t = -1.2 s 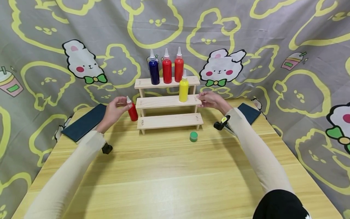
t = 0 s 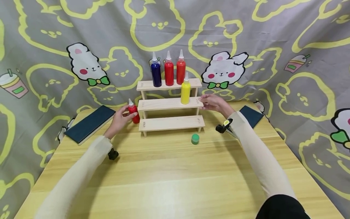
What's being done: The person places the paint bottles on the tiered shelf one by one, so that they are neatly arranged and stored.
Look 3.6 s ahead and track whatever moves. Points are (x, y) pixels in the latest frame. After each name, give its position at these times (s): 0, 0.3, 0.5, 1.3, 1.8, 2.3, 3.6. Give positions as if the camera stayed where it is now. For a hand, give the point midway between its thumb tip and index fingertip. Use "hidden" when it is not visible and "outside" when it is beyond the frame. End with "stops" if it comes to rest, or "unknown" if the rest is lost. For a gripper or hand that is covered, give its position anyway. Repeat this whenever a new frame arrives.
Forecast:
red paint bottle with white nozzle: (134, 113) (133, 110) (130, 104) (132, 90) (148, 90) (155, 93) (156, 94)
left hand: (134, 109) (133, 105) (130, 99) (132, 84) (148, 83) (156, 87) (157, 89)

